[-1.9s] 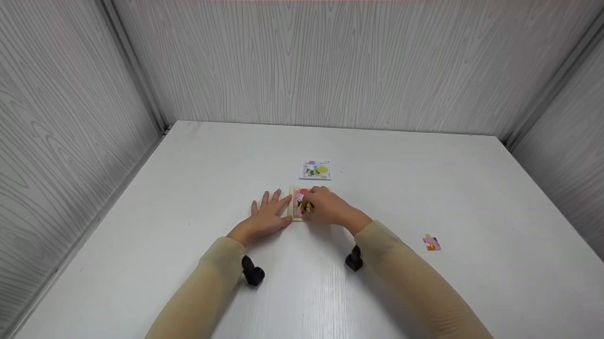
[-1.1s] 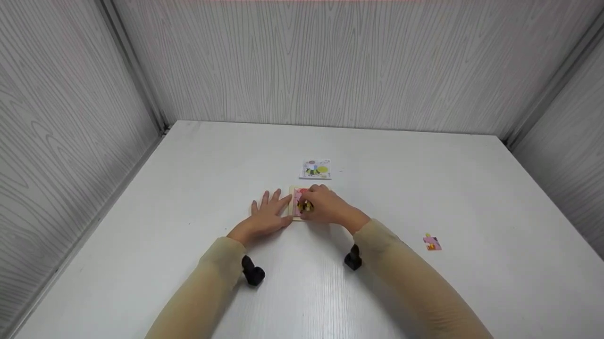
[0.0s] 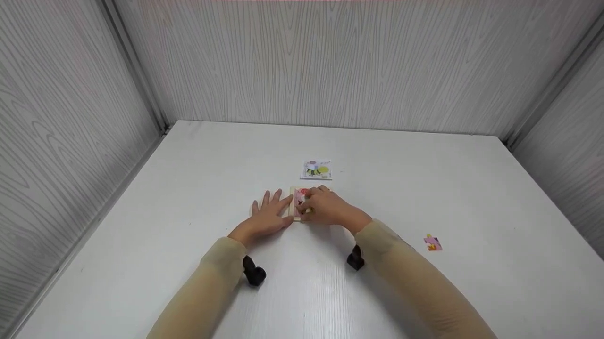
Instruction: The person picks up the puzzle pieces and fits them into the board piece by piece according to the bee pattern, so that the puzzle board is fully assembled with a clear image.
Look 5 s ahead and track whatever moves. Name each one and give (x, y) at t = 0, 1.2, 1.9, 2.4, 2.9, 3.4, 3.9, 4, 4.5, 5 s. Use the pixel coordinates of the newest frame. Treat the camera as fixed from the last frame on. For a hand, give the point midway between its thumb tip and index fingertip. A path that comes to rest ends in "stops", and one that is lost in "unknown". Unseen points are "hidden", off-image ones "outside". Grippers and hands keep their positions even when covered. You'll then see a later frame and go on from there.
pink puzzle piece with bee stripes: hidden (390, 241) (390, 241) (390, 241) (392, 242) (390, 239) (377, 233) (374, 232) (357, 227) (339, 222)
right hand: (296, 211) (327, 209) (356, 214) (379, 222) (390, 238) (391, 237) (379, 231) (376, 230) (359, 224) (340, 220)

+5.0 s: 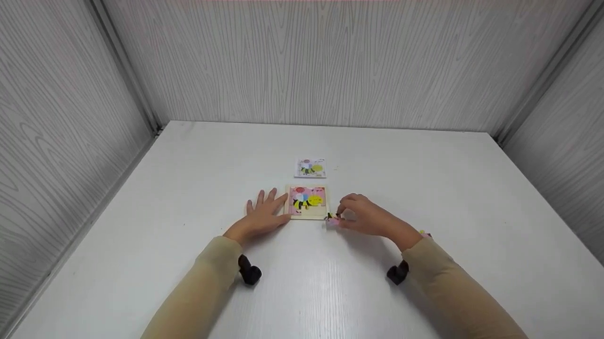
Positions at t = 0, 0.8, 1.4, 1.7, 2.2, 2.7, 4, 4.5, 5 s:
pink puzzle piece with bee stripes: (333, 219) (313, 211) (307, 210) stops
right hand: (334, 217) (313, 208) (307, 207) (303, 206) (302, 208) (302, 208) (301, 207) (301, 208) (306, 208)

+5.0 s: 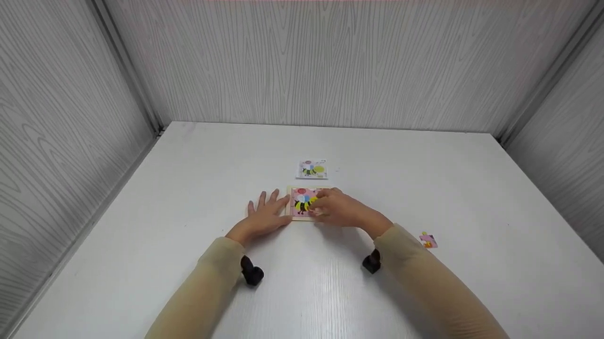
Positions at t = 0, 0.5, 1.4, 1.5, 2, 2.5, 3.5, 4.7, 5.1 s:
pink puzzle piece with orange patch: (428, 241) (428, 241) (428, 241) (428, 241) (428, 241) (428, 241) (416, 236) (360, 223) (344, 219)
right hand: (308, 212) (330, 210) (391, 214) (396, 216) (419, 226) (428, 241) (417, 236) (361, 222) (345, 219)

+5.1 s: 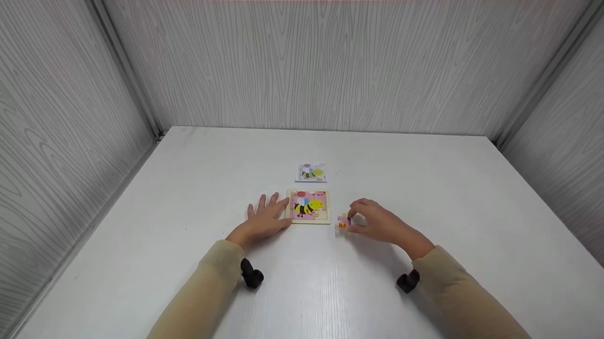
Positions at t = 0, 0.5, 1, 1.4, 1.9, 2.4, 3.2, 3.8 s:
pink puzzle piece with orange patch: (343, 221) (327, 217) (320, 216) stops
right hand: (344, 221) (328, 216) (321, 214) (321, 213) (317, 213) (316, 212) (317, 215) (319, 219)

